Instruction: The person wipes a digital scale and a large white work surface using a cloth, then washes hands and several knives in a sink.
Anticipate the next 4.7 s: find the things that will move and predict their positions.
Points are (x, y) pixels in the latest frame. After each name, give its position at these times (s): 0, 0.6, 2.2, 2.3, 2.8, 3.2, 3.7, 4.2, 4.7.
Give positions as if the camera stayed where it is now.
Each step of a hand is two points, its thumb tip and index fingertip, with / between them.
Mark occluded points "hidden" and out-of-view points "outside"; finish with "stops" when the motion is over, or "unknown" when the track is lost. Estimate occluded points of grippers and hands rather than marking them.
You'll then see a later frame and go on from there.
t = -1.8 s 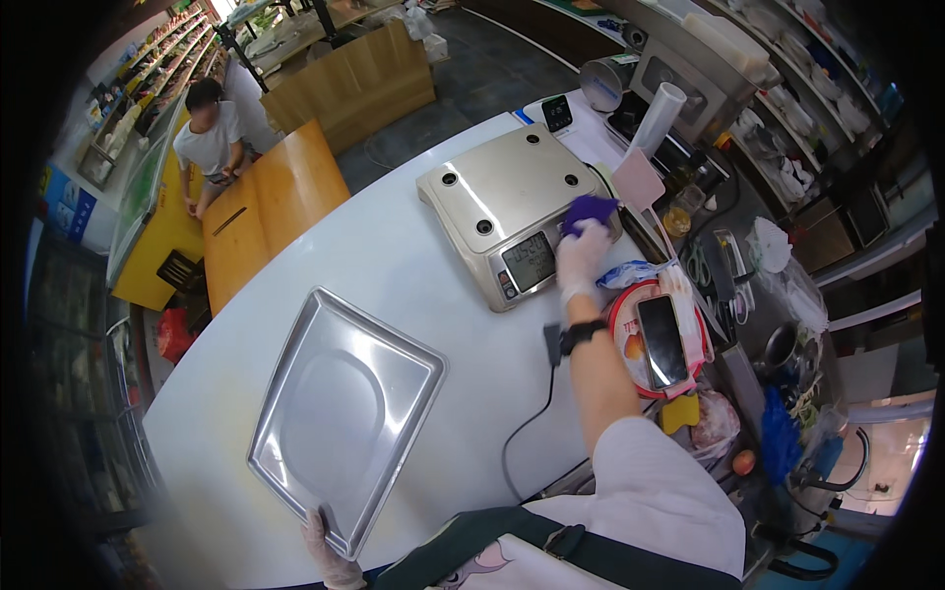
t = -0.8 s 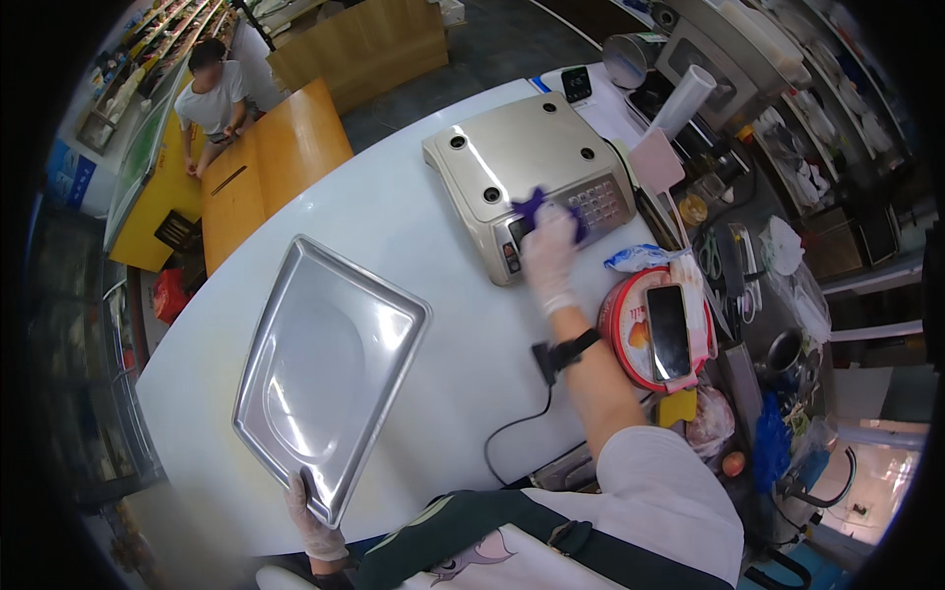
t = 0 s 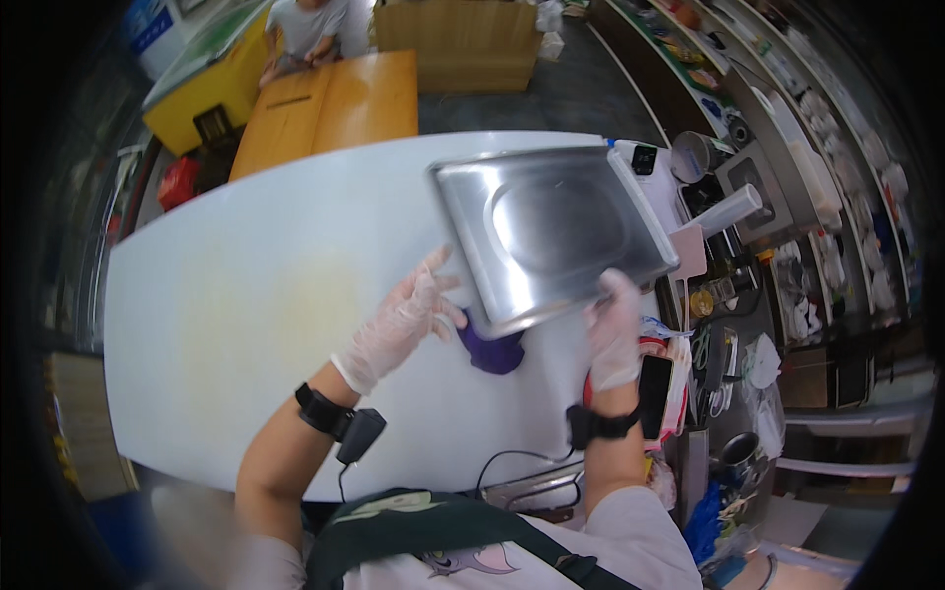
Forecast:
stainless steel scale tray: (554, 233) (588, 176) (584, 185) stops
left hand: (431, 268)/(452, 267) (302, 395)/(321, 376) (286, 401)/(307, 379) (288, 399)/(309, 378) (276, 407)/(295, 382) (274, 398)/(290, 376) (270, 393)/(285, 373) (285, 393)/(302, 374) (275, 407)/(297, 382)
right hand: (620, 254)/(615, 249) (629, 210)/(629, 215) (629, 216)/(630, 222) (631, 218)/(628, 225) (624, 206)/(646, 186) (609, 212)/(636, 190) (592, 168)/(598, 162) (594, 168)/(599, 172) (593, 252)/(579, 255)

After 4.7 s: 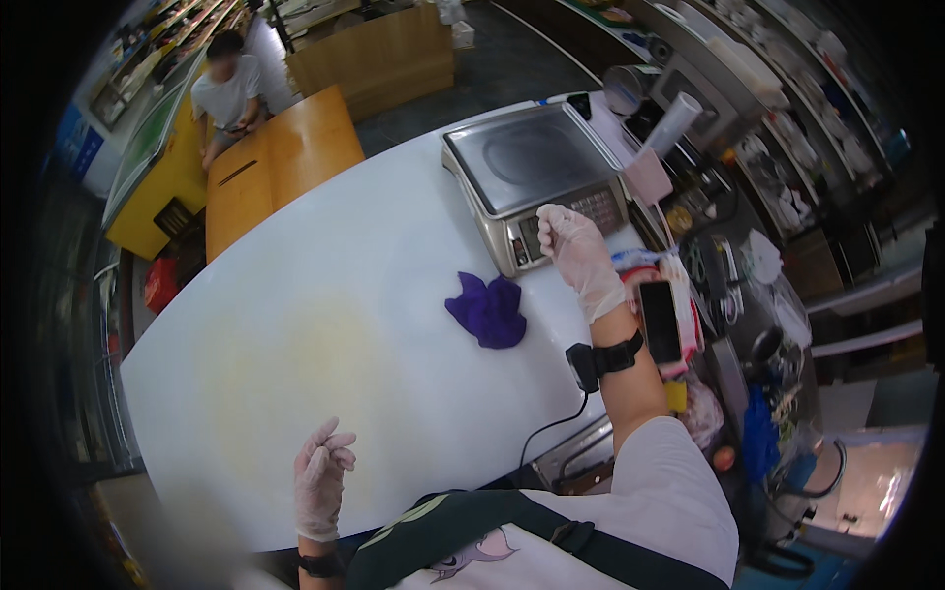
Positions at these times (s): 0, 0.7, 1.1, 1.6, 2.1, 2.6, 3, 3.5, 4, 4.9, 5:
purple cloth: (487, 310) (487, 310) (487, 310) (475, 298) (591, 253) (537, 339) (443, 389) (543, 368) (600, 356) (451, 386) (372, 423)
left hand: (320, 449)/(333, 422) (320, 521)/(339, 492) (327, 523)/(345, 490) (326, 500)/(340, 473) (333, 481)/(347, 455) (334, 472)/(350, 445) (345, 476)/(362, 448) (331, 497)/(348, 465) (320, 517)/(335, 484) (302, 556)/(311, 526) (305, 552)/(315, 522)
right hand: (551, 208)/(540, 215) (683, 508)/(686, 508) (575, 463)/(593, 422) (488, 316)/(488, 296) (583, 264)/(588, 259) (550, 331)/(544, 320) (463, 405)/(457, 385) (540, 399)/(548, 376) (600, 375)/(602, 364) (458, 405)/(460, 384) (387, 433)/(384, 410)

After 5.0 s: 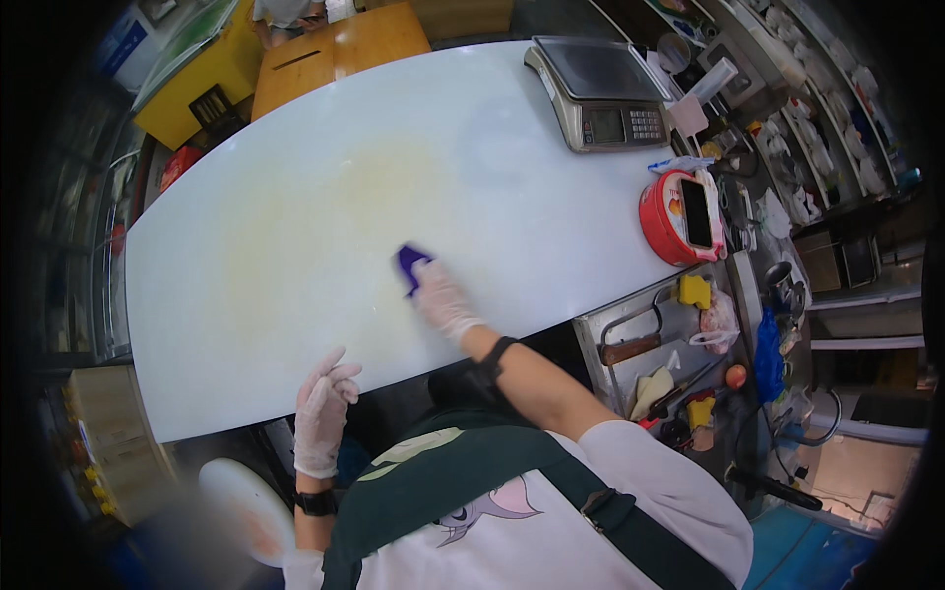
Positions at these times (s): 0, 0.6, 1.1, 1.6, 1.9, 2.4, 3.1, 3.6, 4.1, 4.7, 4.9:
purple cloth: (413, 268) (545, 228) (613, 219) (363, 243) (427, 240) (449, 130) (514, 95) (507, 66) (310, 141) (489, 60) (372, 95)
left hand: (319, 383)/(336, 353) (316, 378)/(327, 360) (284, 306)/(279, 308) (306, 308)/(284, 305) (302, 317)/(288, 310) (309, 317)/(288, 303) (308, 338)/(284, 330) (304, 351)/(276, 340) (299, 357)/(273, 345) (308, 349)/(280, 341) (310, 344)/(281, 333)
right hand: (425, 284)/(427, 261) (538, 232)/(563, 206) (612, 217)/(620, 201) (385, 262)/(374, 250) (451, 235)/(445, 219) (430, 141)/(430, 132) (527, 86)/(526, 85) (503, 53)/(502, 53) (319, 149)/(316, 153) (484, 59)/(482, 56) (366, 115)/(358, 112)

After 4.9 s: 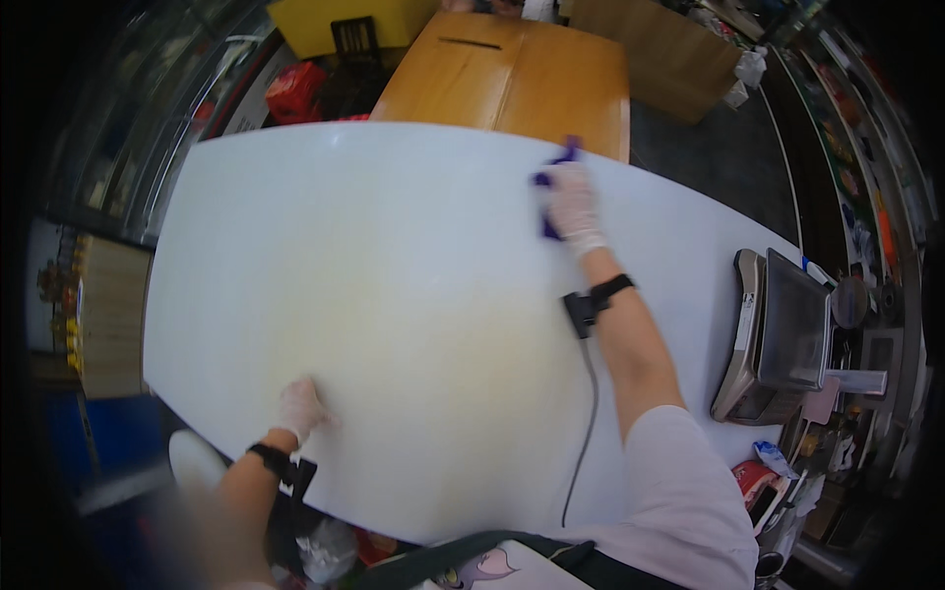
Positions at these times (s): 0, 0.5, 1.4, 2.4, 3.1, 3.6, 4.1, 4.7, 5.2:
purple cloth: (555, 189) (588, 267) (455, 409) (467, 501) (230, 396) (458, 505) (254, 434) (205, 390) (214, 417)
left hand: (337, 413)/(312, 380) (345, 406)/(322, 375) (317, 468)/(306, 453) (304, 514)/(299, 501) (253, 505)/(250, 493) (281, 501)/(278, 489) (251, 505)/(250, 495) (225, 413)/(208, 395) (219, 412)/(203, 413)
right hand: (531, 199)/(523, 188) (599, 266)/(589, 261) (427, 414)/(423, 410) (446, 502)/(443, 496) (242, 425)/(234, 417) (460, 531)/(439, 519) (249, 434)/(236, 424) (220, 400)/(204, 373) (300, 412)/(291, 402)

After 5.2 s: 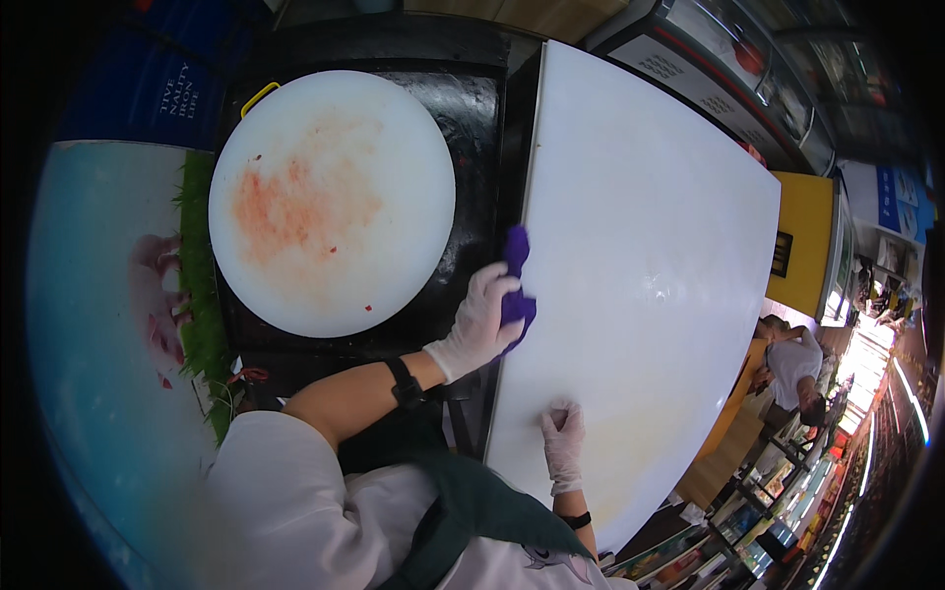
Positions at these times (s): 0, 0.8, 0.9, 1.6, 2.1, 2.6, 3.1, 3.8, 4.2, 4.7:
purple cloth: (515, 292) (534, 183) (526, 243) (607, 87) (623, 353) (674, 147) (643, 291) (677, 156) (707, 333) (709, 143)
left hand: (522, 299)/(516, 262) (527, 226)/(516, 198) (525, 253)/(519, 221) (599, 89)/(610, 83) (588, 374)/(594, 371) (670, 168)/(679, 166) (625, 235)/(641, 238) (660, 153)/(675, 156) (686, 336)/(690, 343) (711, 140)/(717, 133)
right hand: (545, 419)/(555, 411) (533, 423)/(546, 416) (536, 421)/(547, 414) (532, 419)/(539, 415) (533, 418)/(539, 418) (542, 443)/(539, 456) (547, 443)/(545, 460) (549, 444)/(545, 460) (547, 446)/(543, 464) (537, 444)/(531, 459)

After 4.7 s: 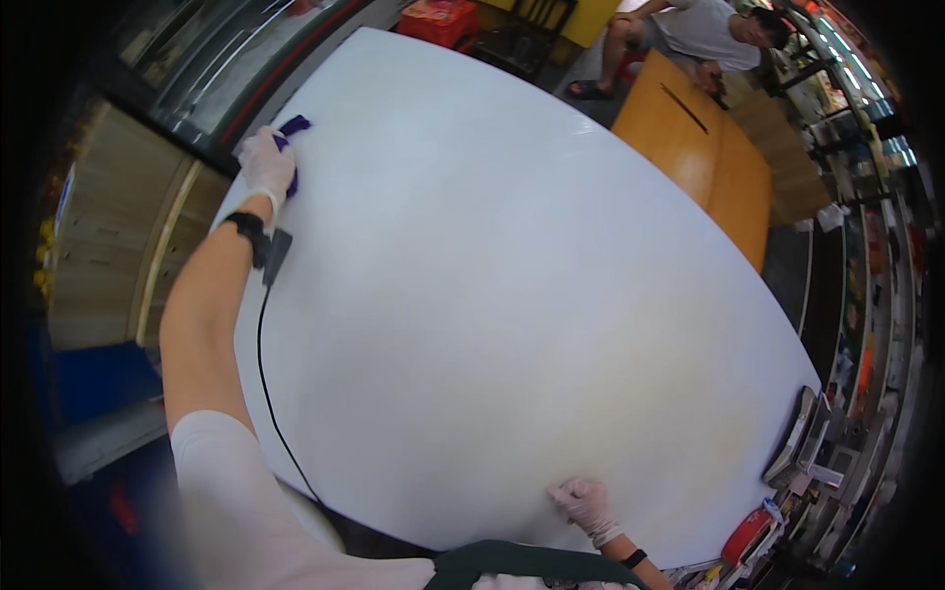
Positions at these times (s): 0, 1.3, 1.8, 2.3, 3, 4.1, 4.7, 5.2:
purple cloth: (288, 147) (644, 195) (698, 206) (623, 215) (728, 296) (752, 314) (514, 334) (720, 317)
left hand: (284, 147)/(276, 137) (616, 205)/(629, 196) (688, 218)/(693, 220) (598, 237)/(611, 230) (709, 312)/(715, 313) (389, 436)/(383, 315) (381, 442)/(368, 326) (390, 430)/(394, 311)
right hand: (550, 490)/(561, 505) (535, 503)/(556, 514) (518, 509)/(530, 515) (520, 502)/(536, 508) (514, 495)/(521, 495) (765, 308)/(765, 309) (495, 347)/(478, 328) (704, 321)/(731, 311)

